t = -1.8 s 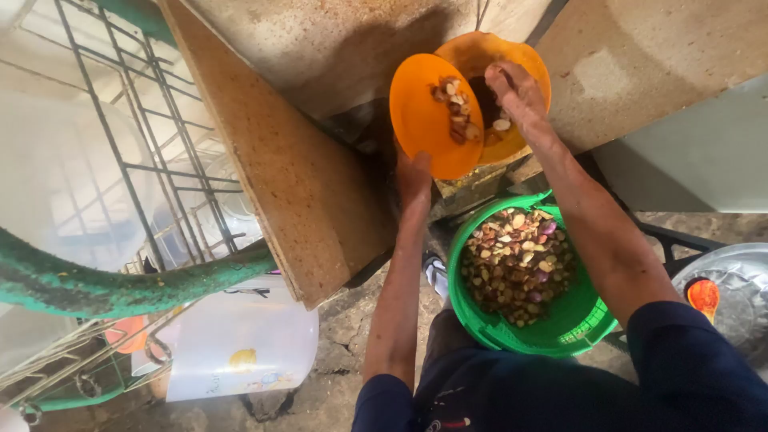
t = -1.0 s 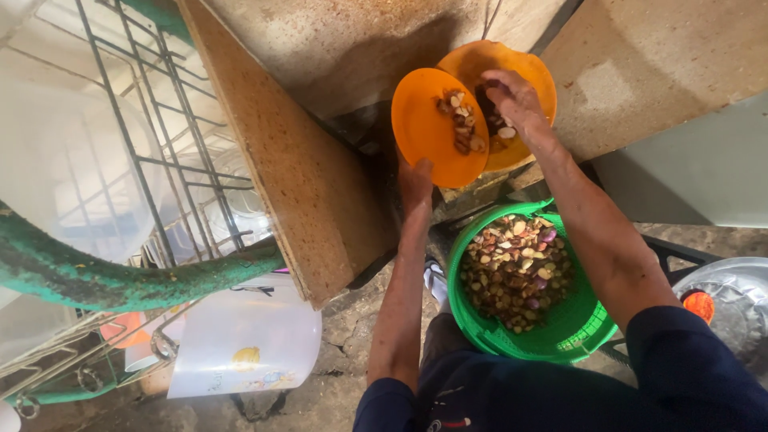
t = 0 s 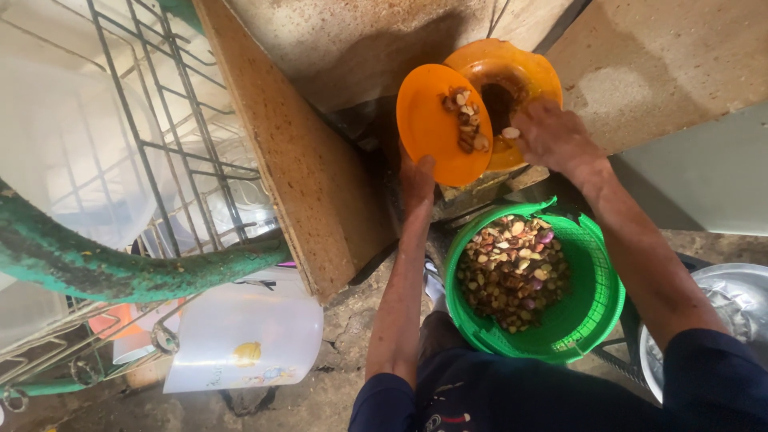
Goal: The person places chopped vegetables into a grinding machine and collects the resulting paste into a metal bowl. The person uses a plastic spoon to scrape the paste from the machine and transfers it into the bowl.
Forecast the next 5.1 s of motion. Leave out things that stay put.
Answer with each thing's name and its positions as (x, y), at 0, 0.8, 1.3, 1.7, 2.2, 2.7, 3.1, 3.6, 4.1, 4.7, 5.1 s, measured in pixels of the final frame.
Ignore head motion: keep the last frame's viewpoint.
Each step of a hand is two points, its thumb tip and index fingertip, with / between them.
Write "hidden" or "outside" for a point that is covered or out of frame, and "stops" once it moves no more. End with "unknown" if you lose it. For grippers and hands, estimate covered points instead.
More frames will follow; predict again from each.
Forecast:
orange plastic bowl: (444, 125) (446, 115) (437, 116) (426, 118) (429, 120) (422, 119) (423, 129) (428, 130) (440, 133) (445, 129) (445, 130)
small pile of chopped vegetables: (466, 118) (482, 133) (490, 133) hidden hidden hidden hidden hidden hidden hidden hidden
handful of chopped vegetables: hidden hidden hidden hidden hidden hidden (493, 269) (520, 272) (539, 128) (518, 104) (500, 97)
left hand: (431, 156)/(416, 130) (433, 138)/(414, 108) (427, 147)/(405, 114) (419, 150)/(396, 117) (419, 147)/(400, 122) (410, 153)/(394, 127) (412, 160)/(396, 135) (414, 162)/(403, 138) (425, 166)/(407, 146) (431, 162)/(421, 144) (432, 162)/(420, 143)
right hand: (520, 142)/(519, 125) (506, 110)/(490, 84) (506, 114)/(500, 91) (506, 128)/(499, 119) (537, 139)/(536, 133) (482, 288)/(483, 262) (478, 294)/(482, 262) (512, 274)/(504, 262) (533, 126)/(529, 113) (512, 77)/(508, 65) (509, 80)/(506, 54)

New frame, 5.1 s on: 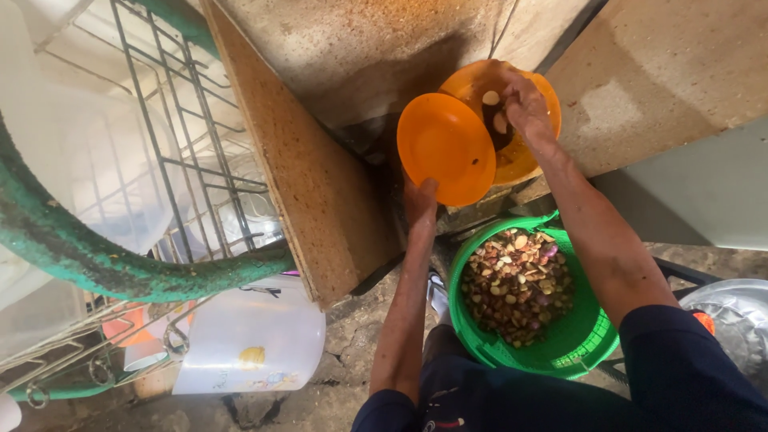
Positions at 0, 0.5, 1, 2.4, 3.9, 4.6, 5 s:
orange plastic bowl: (446, 149) (445, 148) (443, 150) (393, 147) (385, 147) (397, 151) (362, 127)
handful of chopped vegetables: (499, 118) (491, 100) (487, 102) hidden hidden hidden hidden
left hand: (434, 179)/(422, 160) (434, 178)/(423, 160) (432, 181)/(420, 165) (378, 191)/(374, 178) (370, 192)/(367, 180) (375, 170)/(371, 162) (346, 154)/(338, 144)
right hand: (508, 102)/(505, 78) (506, 109)/(497, 83) (504, 110)/(489, 87) (527, 154)/(505, 138) (522, 194)/(497, 174) outside (756, 258)/outside

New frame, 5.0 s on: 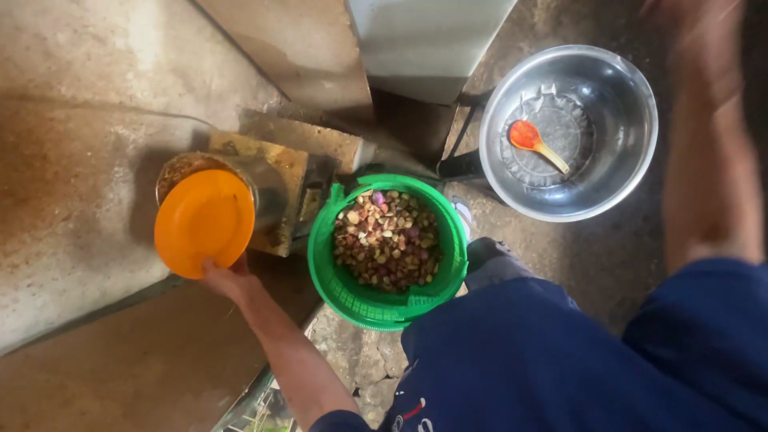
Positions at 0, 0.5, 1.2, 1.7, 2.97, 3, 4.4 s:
orange plastic bowl: (204, 223) (241, 195) (268, 224) (277, 204) (282, 212) (282, 211) (278, 203)
orange-stained plastic spoon: (536, 144) (579, 222) (488, 143) (299, 130) (268, 136) (265, 137) (302, 138)
left hand: (202, 256)/(196, 249) (226, 236)/(227, 229) (254, 264)/(253, 257) (268, 241)/(255, 235) (270, 248)/(261, 237) (271, 248)/(262, 237) (273, 241)/(268, 233)
right hand: (586, 107)/(600, 86) (582, 216)/(580, 212) (494, 160)/(484, 156) (324, 139)/(303, 126) (297, 139)/(274, 127) (295, 140)/(270, 129) (311, 141)/(315, 138)

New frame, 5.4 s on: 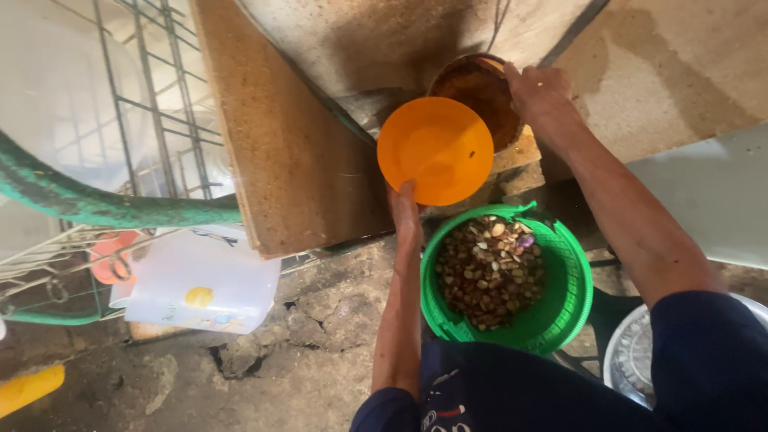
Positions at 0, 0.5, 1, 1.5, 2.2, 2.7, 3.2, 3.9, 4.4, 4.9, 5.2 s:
orange plastic bowl: (434, 151) (426, 154) (402, 143) (431, 150) (434, 150) (434, 150) (439, 149) (428, 160) (427, 160) (435, 159) (440, 159)
orange-stained plastic spoon: (493, 66) (451, 96) (480, 89) (501, 133) (505, 107) (495, 82) (512, 105) (481, 74) (480, 123) (501, 133) (502, 73)
left hand: (408, 178)/(399, 165) (402, 183)/(390, 169) (386, 182)/(383, 173) (404, 181)/(395, 169) (408, 180)/(397, 163) (408, 178)/(398, 162) (410, 178)/(399, 161) (405, 192)/(394, 175) (404, 192)/(394, 175) (408, 191)/(402, 175) (414, 189)/(404, 173)
right hand: (514, 97)/(506, 65) (487, 111)/(462, 91) (507, 109)/(493, 93) (509, 136)/(501, 127) (520, 124)/(523, 110) (527, 108)/(508, 81) (525, 130)/(517, 111) (502, 99)/(493, 70) (500, 129)/(478, 113) (514, 139)/(504, 132) (531, 102)/(520, 82)

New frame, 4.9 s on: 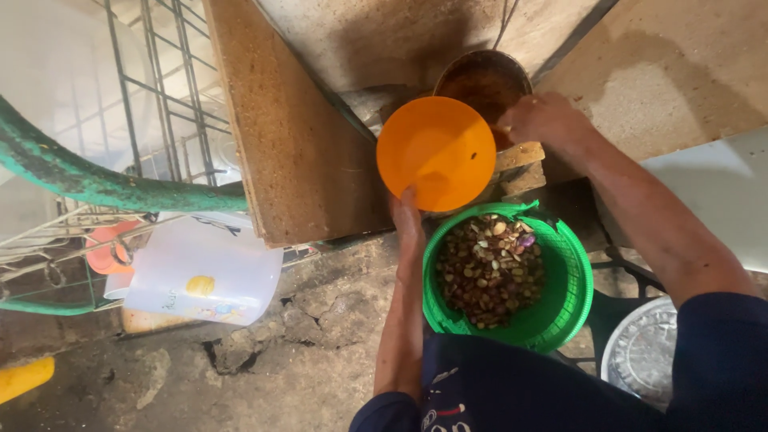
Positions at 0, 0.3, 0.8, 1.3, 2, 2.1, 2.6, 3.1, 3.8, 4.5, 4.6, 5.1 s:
orange plastic bowl: (436, 154) (441, 153) (439, 150) (433, 149) (446, 151) (447, 151) (441, 155) (445, 158) (453, 157) (451, 159) (450, 159) (443, 159)
orange-stained plastic spoon: (502, 130) (503, 71) (503, 120) (499, 71) (505, 98) (509, 109) (502, 109) (497, 63) (487, 70) (480, 71) (474, 76) (469, 94)
left hand: (409, 185)/(402, 170) (415, 183)/(405, 167) (414, 181)/(407, 165) (409, 181)/(402, 165) (415, 180)/(407, 169) (417, 178)/(412, 166) (412, 185)/(410, 167) (416, 186)/(415, 169) (423, 183)/(420, 168) (420, 187)/(422, 170) (420, 189)/(420, 171) (414, 189)/(411, 171)
right hand: (514, 136)/(504, 129) (532, 100)/(521, 80) (523, 130)/(525, 125) (541, 114)/(524, 83) (545, 112)/(521, 94) (543, 116)/(518, 103) (530, 122)/(524, 113) (537, 92)/(518, 62) (516, 97)/(502, 64) (510, 89)/(492, 62) (506, 90)/(486, 66) (500, 101)/(478, 82)

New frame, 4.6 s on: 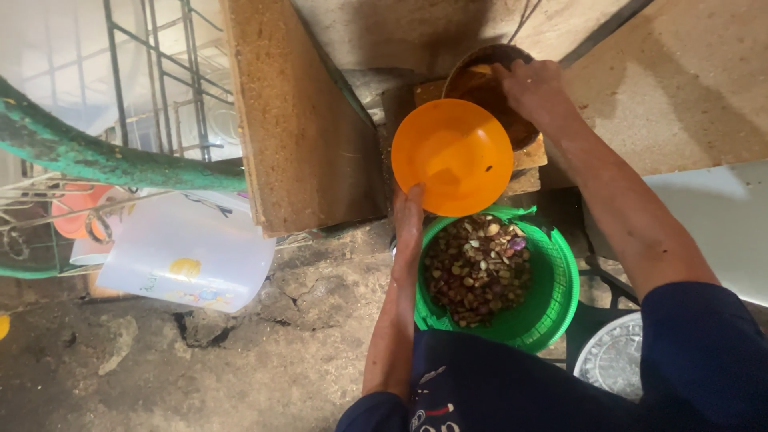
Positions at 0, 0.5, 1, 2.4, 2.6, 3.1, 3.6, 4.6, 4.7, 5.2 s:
orange plastic bowl: (452, 157) (445, 156) (442, 153) (428, 154) (423, 152) (423, 148) (418, 147) (424, 150) (435, 152) (448, 154)
orange-stained plastic spoon: (482, 71) (476, 89) (503, 90) (479, 107) (481, 116) (491, 136) (483, 127) (510, 127) (511, 111) (513, 94)
left hand: (418, 185)/(419, 166) (412, 185)/(409, 164) (411, 181)/(415, 166) (401, 187)/(396, 174) (398, 187)/(389, 174) (398, 183)/(387, 170) (395, 183)/(388, 171) (399, 185)/(389, 174) (407, 185)/(401, 174) (418, 186)/(418, 176)
right hand: (513, 90)/(496, 62) (506, 100)/(486, 78) (522, 102)/(516, 83) (494, 120)/(467, 103) (503, 125)/(473, 109) (501, 136)/(491, 131) (490, 127)/(483, 119) (530, 131)/(515, 116) (535, 128)/(525, 114) (536, 101)/(524, 89)

